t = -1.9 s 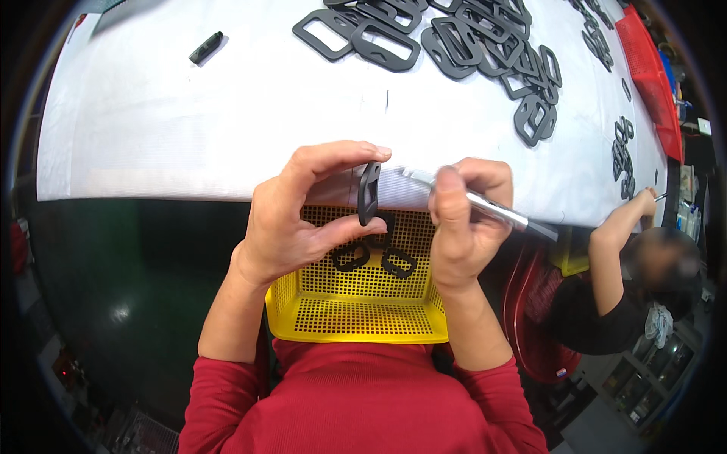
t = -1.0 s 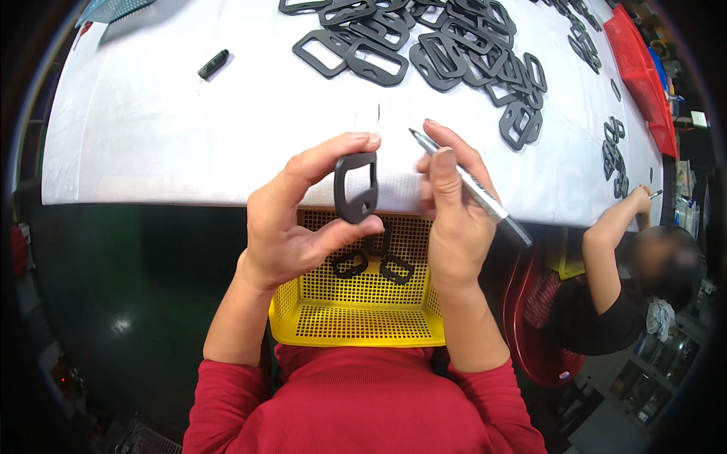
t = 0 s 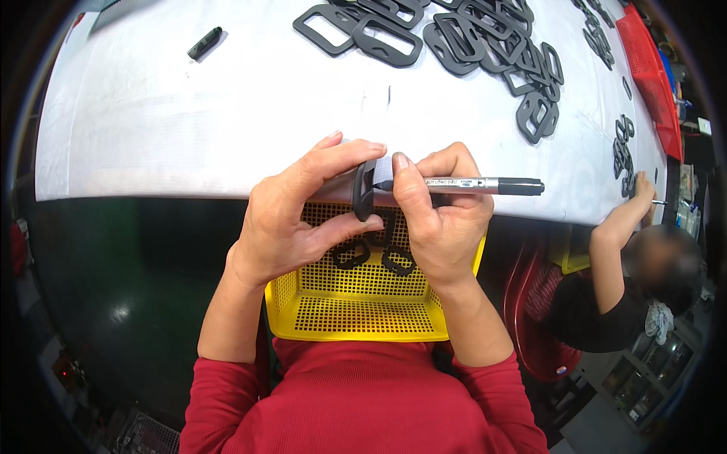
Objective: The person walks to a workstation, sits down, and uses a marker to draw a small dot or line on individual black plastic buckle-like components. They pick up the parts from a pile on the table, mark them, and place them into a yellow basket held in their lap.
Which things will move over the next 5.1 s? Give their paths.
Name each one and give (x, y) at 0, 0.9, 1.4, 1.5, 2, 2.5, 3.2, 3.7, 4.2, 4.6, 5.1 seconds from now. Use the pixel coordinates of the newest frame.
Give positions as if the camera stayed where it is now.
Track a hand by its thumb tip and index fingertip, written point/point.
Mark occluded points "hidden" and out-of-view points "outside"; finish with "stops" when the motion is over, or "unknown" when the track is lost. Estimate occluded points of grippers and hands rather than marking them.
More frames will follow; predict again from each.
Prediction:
silver and black marker pen: (461, 185) (438, 134) (507, 201) (493, 196) (462, 176) (461, 175) (498, 176) (487, 169) (465, 180) (461, 180) (492, 191)
black plastic buckle: (363, 191) (405, 284) stops
black plastic buckle: (387, 42) (382, 61) (358, 181) (361, 185) (360, 188) (360, 189) (392, 172) (343, 180) (356, 180) (365, 181) (376, 183)
left hand: (371, 220)/(375, 145) (342, 151)/(324, 88) (372, 219)/(353, 132) (373, 220)/(355, 139) (374, 222)/(355, 145) (376, 225)/(358, 148) (353, 253)/(358, 115) (373, 224)/(334, 124) (375, 216)/(353, 144) unknown
right hand: (398, 162)/(418, 189) (392, 101)/(405, 82) (464, 169)/(453, 149) (451, 163)/(449, 167) (404, 150)/(423, 179) (401, 151)/(421, 178) (428, 177)/(442, 145) (452, 136)/(431, 123) (417, 152)/(433, 174) (410, 153)/(427, 175) (443, 163)/(453, 153)

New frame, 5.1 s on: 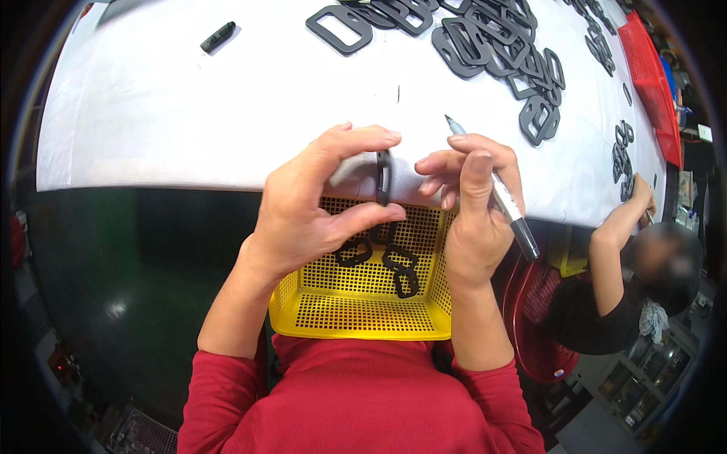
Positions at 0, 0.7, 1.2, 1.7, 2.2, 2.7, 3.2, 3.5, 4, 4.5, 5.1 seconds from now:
silver and black marker pen: (495, 187) (501, 186) (465, 186) (463, 186) (459, 207) (474, 173) (486, 178) (462, 177) (458, 177) (488, 170) (392, 78)
black plastic buckle: (384, 177) (363, 171) (365, 191) (366, 192) (374, 205) (368, 176) (351, 162) (356, 175) (363, 181) (366, 186) (395, 224)
black plastic buckle: (338, 28) (338, 28) (338, 28) (338, 28) (338, 28) (338, 28) (338, 28) (338, 28) (338, 28) (338, 28) (347, 47)
left hand: (387, 209)/(379, 134) (388, 210)/(379, 132) (374, 209)/(379, 150) (373, 213)/(379, 153) (375, 246)/(391, 184) (402, 242)/(419, 161) (369, 197)/(360, 122) (372, 210)/(365, 140) (372, 210)/(367, 140) (374, 222)/(365, 142) (325, 157)/(326, 123)
right hand: (449, 159)/(457, 151) (472, 156)/(462, 149) (419, 159)/(434, 186) (416, 159)/(433, 187) (416, 219)/(416, 198) (438, 169)/(436, 149) (448, 149)/(451, 160) (412, 150)/(431, 176) (407, 150)/(427, 176) (470, 139)/(466, 146) (368, 67)/(373, 52)

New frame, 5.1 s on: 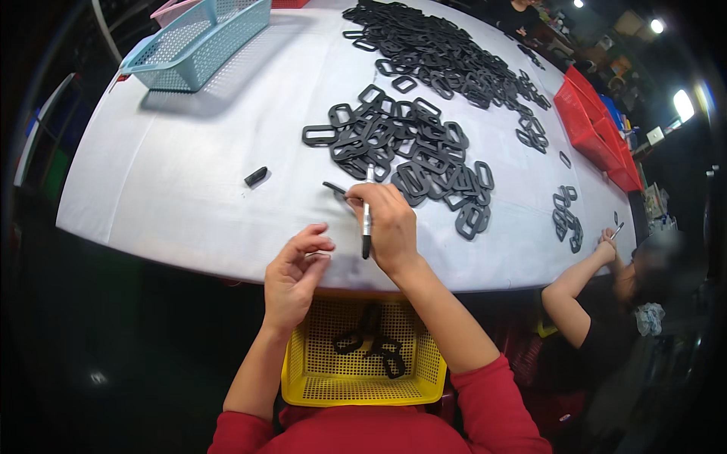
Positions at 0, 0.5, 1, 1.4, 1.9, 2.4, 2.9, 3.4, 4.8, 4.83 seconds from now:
silver and black marker pen: (368, 212) (423, 254) (432, 269) (423, 268) (420, 268) (434, 267) (424, 259) (425, 267) (433, 272) (435, 270)
black plastic buckle: (341, 194) (365, 258) (360, 270) (361, 270) (361, 271) (357, 266) (372, 259) (356, 272) (365, 272) (365, 269)
left hand: (329, 264)/(330, 242) (367, 283)/(361, 218) (370, 293)/(360, 247) (371, 293)/(355, 247) (367, 295)/(355, 250) (364, 294)/(353, 239) (378, 303)/(367, 226) (363, 295)/(352, 250) (371, 293)/(377, 249) (373, 291)/(377, 246)
right hand: (353, 206)/(356, 196) (388, 255)/(390, 245) (402, 254)/(414, 272) (391, 252)/(404, 267) (388, 253)/(402, 267) (409, 253)/(413, 251) (397, 254)/(401, 246) (394, 254)/(404, 267) (392, 265)/(400, 252) (394, 263)/(402, 250)

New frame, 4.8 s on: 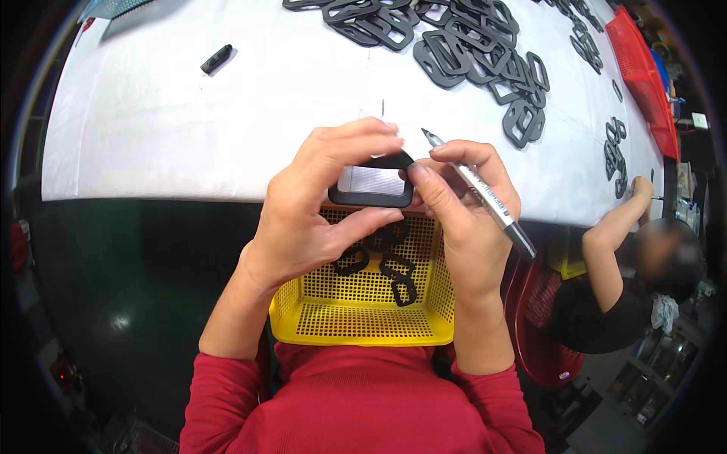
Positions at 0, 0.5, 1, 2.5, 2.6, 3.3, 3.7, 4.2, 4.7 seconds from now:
silver and black marker pen: (480, 191) (481, 183) (452, 189) (465, 175) (463, 186) (449, 182) (448, 181) (500, 178) (464, 102)
black plastic buckle: (371, 180) (353, 175) (361, 189) (378, 187) (370, 189) (358, 188) (359, 189) (356, 205) hidden
left hand: (383, 212)/(391, 144) (372, 211)/(358, 134) (369, 211)/(367, 154) (386, 236)/(371, 135) (385, 233)/(370, 138) (368, 217)/(351, 159) (368, 217)/(353, 161) (358, 238)/(355, 171) (353, 206)/(362, 179)
right hand: (418, 173)/(431, 153) (444, 159)/(443, 142) (405, 164)/(422, 187) (422, 164)/(420, 145) (416, 162)/(412, 140) (395, 158)/(412, 183) (392, 159)/(409, 184) (474, 133)/(466, 129) (448, 84)/(455, 71)

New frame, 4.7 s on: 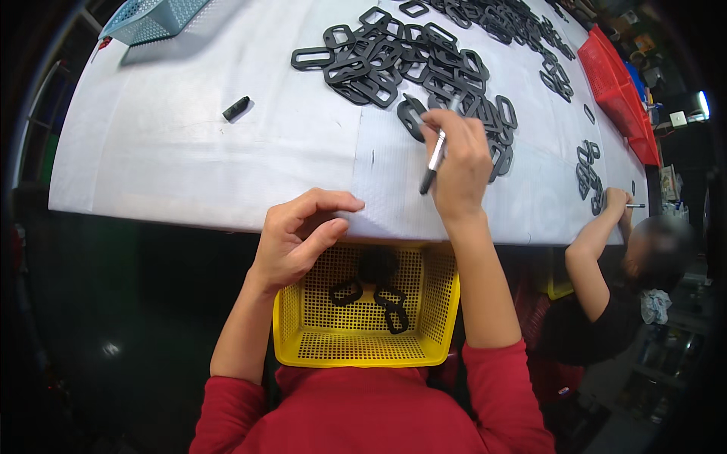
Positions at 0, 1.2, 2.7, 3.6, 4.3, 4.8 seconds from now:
silver and black marker pen: (438, 148) (428, 215) (432, 202) (424, 215) (449, 219) (436, 220)
black plastic buckle: (421, 110) (353, 220) (363, 207) (351, 216) (355, 216) (370, 216)
left hand: (349, 236)/(356, 214) (364, 248)/(351, 192) (374, 256)/(358, 169) (360, 242)/(346, 189) (360, 241)/(352, 190) (387, 265)/(371, 170)
right hand: (425, 133)/(430, 122) (388, 197)/(402, 215) (398, 190)/(403, 180) (385, 198)/(399, 213) (415, 197)/(417, 202) (398, 210)/(405, 198)

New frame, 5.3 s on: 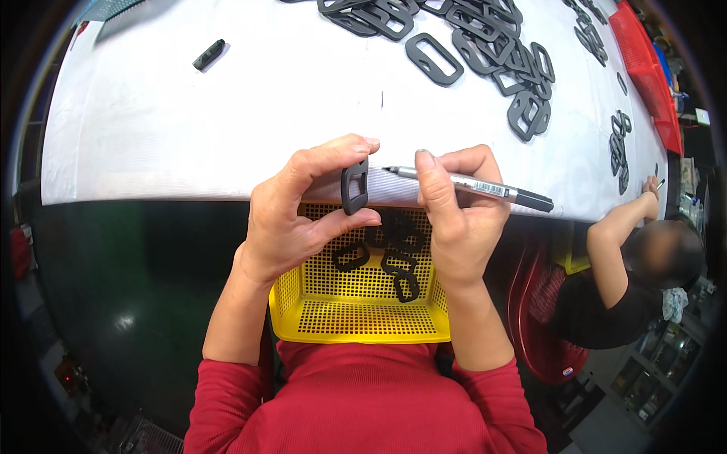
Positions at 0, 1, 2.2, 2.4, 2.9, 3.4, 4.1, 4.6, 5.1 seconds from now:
silver and black marker pen: (470, 186) (453, 194) (480, 190) (462, 191) (453, 189) (459, 190) (451, 190) (465, 211) (464, 89)
black plastic buckle: (354, 185) (358, 200) (355, 181) (355, 186) (358, 194) (358, 195) (359, 197) (358, 196) (333, 233)
left hand: (377, 218)/(364, 154) (374, 234)/(370, 164) (375, 220)/(361, 140) (369, 218)/(355, 150) (367, 223)/(362, 159) unknown
right hand: (425, 159)/(433, 171) (395, 172)/(413, 192) (444, 152)/(436, 147) (413, 161)/(430, 179) (398, 161)/(420, 183) (406, 160)/(428, 184) (397, 162)/(419, 185) (438, 203)/(438, 173) (440, 87)/(450, 67)

